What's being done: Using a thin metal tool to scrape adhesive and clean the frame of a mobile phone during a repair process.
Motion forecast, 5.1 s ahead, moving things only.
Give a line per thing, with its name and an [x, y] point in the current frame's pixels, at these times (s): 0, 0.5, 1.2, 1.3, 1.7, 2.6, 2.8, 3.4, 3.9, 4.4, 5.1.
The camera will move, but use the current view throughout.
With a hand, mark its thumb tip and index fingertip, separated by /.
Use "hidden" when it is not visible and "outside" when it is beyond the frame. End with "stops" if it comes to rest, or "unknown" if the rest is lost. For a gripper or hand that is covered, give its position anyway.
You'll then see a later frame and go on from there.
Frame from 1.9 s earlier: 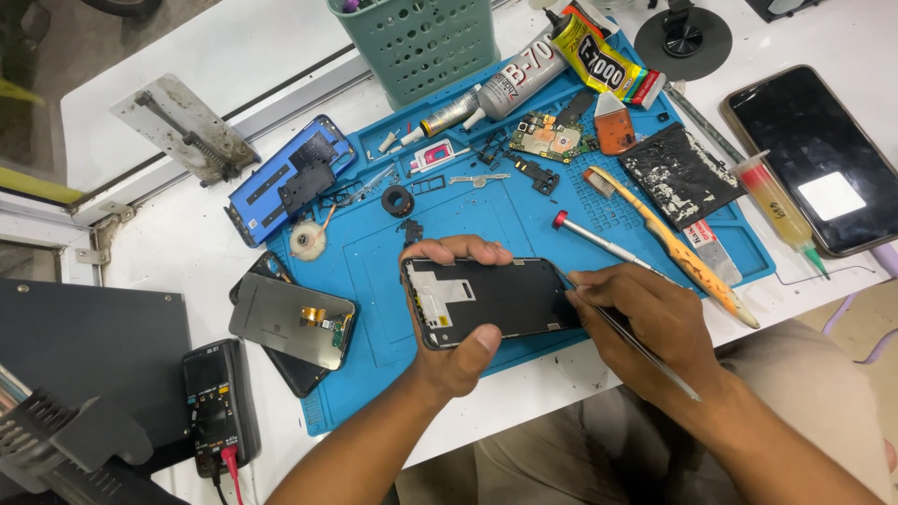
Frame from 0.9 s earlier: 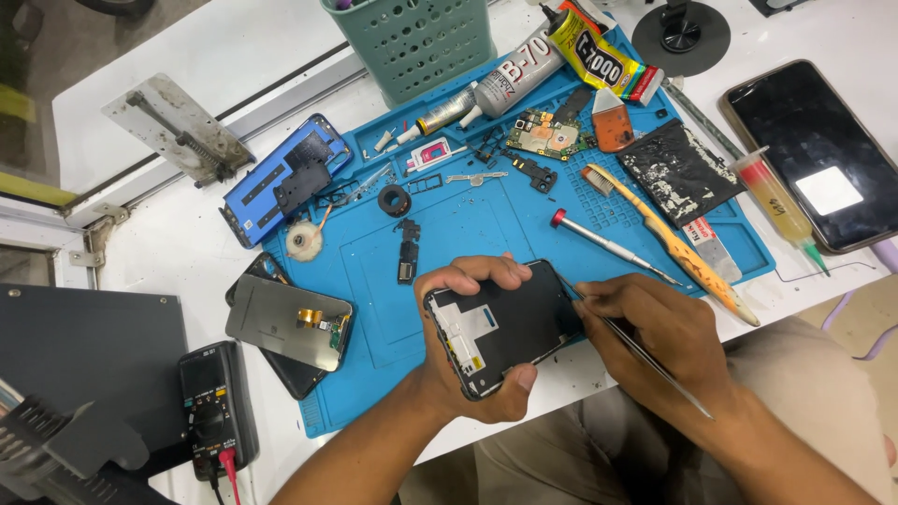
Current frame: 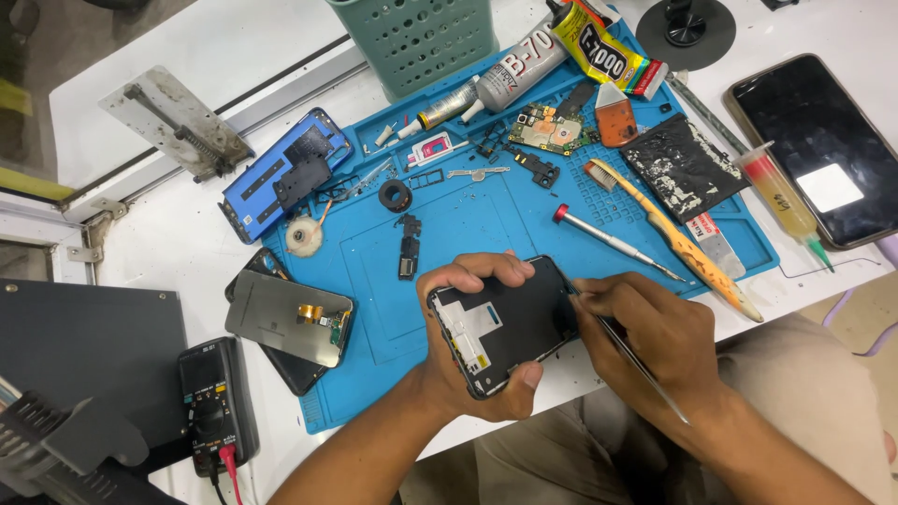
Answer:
black phone frame: [505, 325] [503, 327] [499, 283] [494, 274] [483, 274] [513, 286] [508, 282] [514, 288] [529, 318] [505, 285] [499, 284]
thin metal scraping tool: [627, 352] [626, 350] [634, 326] [634, 327] [643, 345] [673, 392] [672, 396] [682, 391] [678, 407] [675, 399] [669, 376]
left hand: [532, 367]/[479, 291] [532, 367]/[478, 291] [506, 318]/[430, 213] [489, 300]/[420, 199] [444, 265]/[418, 191] [473, 267]/[443, 202] [462, 248]/[445, 201] [472, 274]/[449, 209] [522, 370]/[478, 273] [459, 256]/[427, 203] [446, 247]/[426, 203]
right hand: [578, 302]/[589, 312] [577, 297]/[588, 309] [568, 279]/[582, 298] [568, 279]/[583, 295] [581, 307]/[593, 315] [611, 351]/[620, 353] [612, 349]/[622, 355] [613, 353]/[627, 355] [613, 360]/[625, 363] [608, 355]/[622, 355] [599, 344]/[606, 342]

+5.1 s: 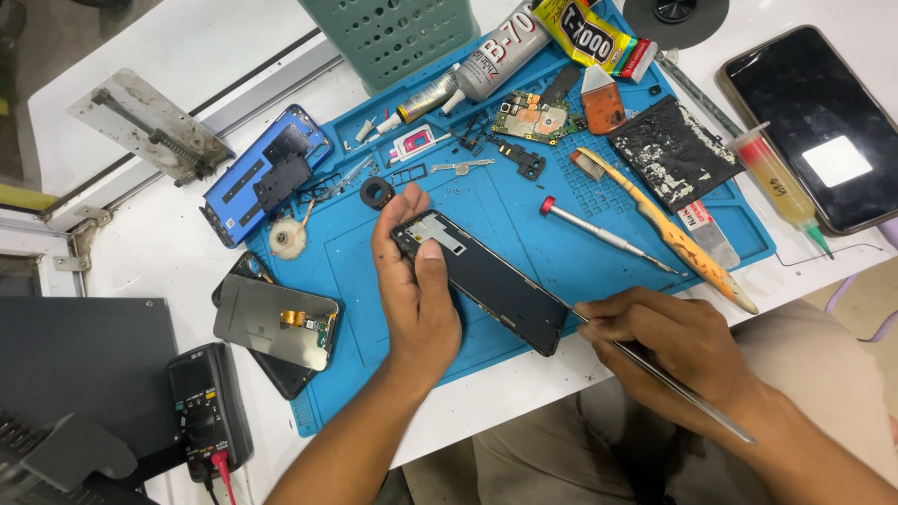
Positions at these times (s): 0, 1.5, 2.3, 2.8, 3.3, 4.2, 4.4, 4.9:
black phone frame: [483, 282] [497, 288] stops
thin metal scraping tool: [659, 373] [669, 367] [700, 381] [688, 367] [701, 397] [640, 347] [635, 347] [659, 357]
left hand: [425, 246]/[404, 200] [435, 246]/[420, 203] [444, 249]/[435, 209] stops
right hand: [588, 341]/[595, 339] [594, 340]/[598, 342] [619, 355]/[625, 353] [604, 346]/[612, 348] [621, 363]/[633, 360] [567, 326]/[580, 324] [567, 323]/[579, 323] [584, 336]/[596, 337]

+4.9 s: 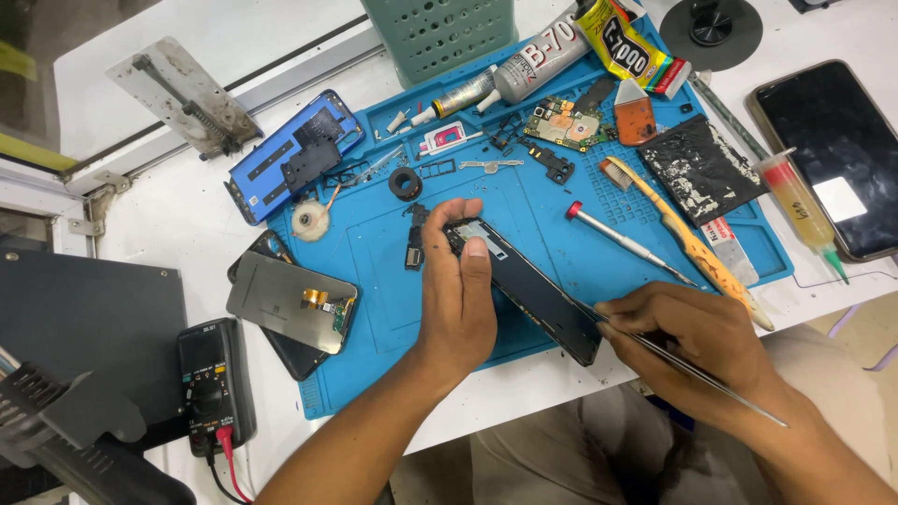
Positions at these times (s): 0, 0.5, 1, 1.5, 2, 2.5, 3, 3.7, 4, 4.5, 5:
black phone frame: [525, 289] [524, 289] [527, 291] [524, 289] [526, 291] [524, 290] [524, 290] [528, 292] [525, 291] [537, 306] [542, 312]
thin metal scraping tool: [681, 363] [601, 298] [690, 380] [643, 336] [562, 260] [674, 358] [642, 327] [566, 263] [593, 294] [687, 327] [702, 446]
left hand: [473, 243]/[468, 205] [473, 243]/[470, 206] [471, 245]/[469, 206] [472, 243]/[470, 206] [474, 248]/[465, 208] [472, 245]/[468, 205] [473, 244]/[468, 205] [472, 250]/[464, 207] [474, 250]/[465, 209] [473, 256]/[468, 212] [494, 274]/[486, 250]
right hand: [606, 338]/[619, 340] [544, 282]/[557, 281] [616, 349]/[622, 343] [577, 313]/[586, 308] [516, 239]/[523, 250] [599, 333]/[610, 330] [573, 304]/[583, 301] [521, 243]/[528, 253] [538, 268]/[544, 274] [598, 296]/[615, 295] [631, 360]/[627, 326]

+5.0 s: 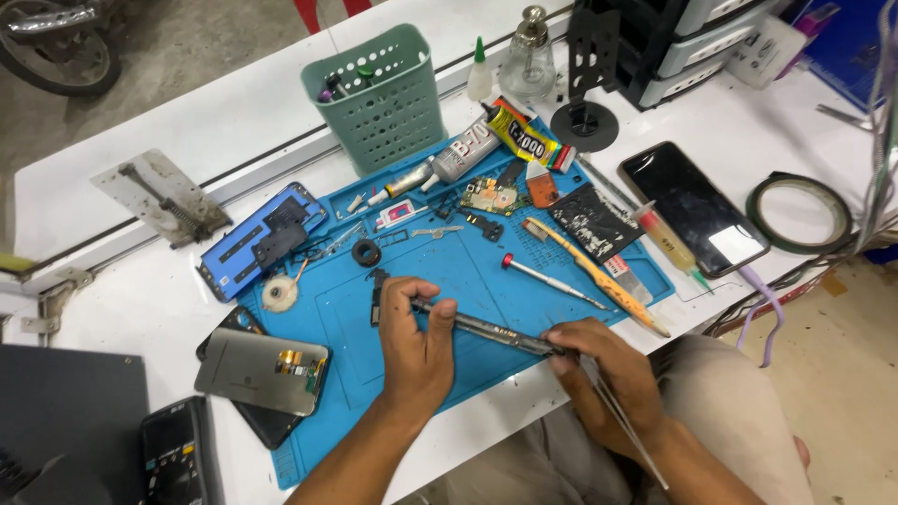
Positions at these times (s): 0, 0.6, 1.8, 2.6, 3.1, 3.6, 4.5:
black phone frame: [487, 330] [518, 342] [429, 298] [392, 294] [402, 299] [407, 303] [417, 303]
thin metal scraping tool: [622, 418] [670, 339] [569, 318] [595, 324] [604, 383] [576, 402] [567, 424]
left hand: [444, 300]/[437, 287] [544, 364]/[513, 294] [455, 315]/[417, 251] [314, 283]/[421, 249] [334, 295]/[435, 255] [343, 293]/[441, 257] [348, 296]/[438, 260]
right hand: [560, 360]/[553, 333] [583, 324]/[565, 307] [557, 334]/[560, 305] [558, 350]/[580, 330] [523, 372]/[545, 362] [509, 365]/[522, 361] [508, 373]/[529, 377]

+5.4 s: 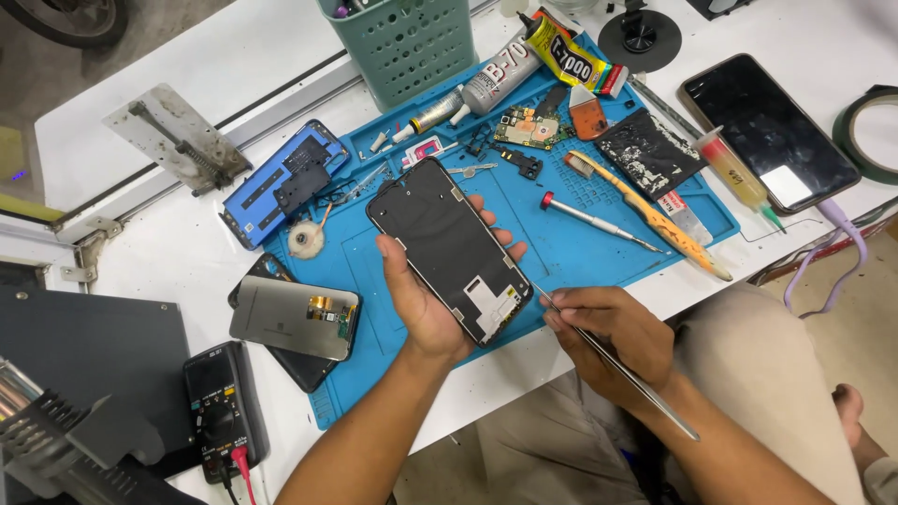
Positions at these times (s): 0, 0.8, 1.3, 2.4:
black phone frame: [449, 251] [449, 250] [453, 254] [489, 270]
thin metal scraping tool: [616, 362] [616, 361] [610, 363] [574, 299]
left hand: [382, 241]/[476, 200] [380, 242]/[473, 200] [385, 242]/[478, 204] [426, 252]/[480, 215]
right hand: [551, 317]/[565, 318] [550, 318]/[565, 319] [544, 317]/[558, 317] [509, 247]/[524, 257]

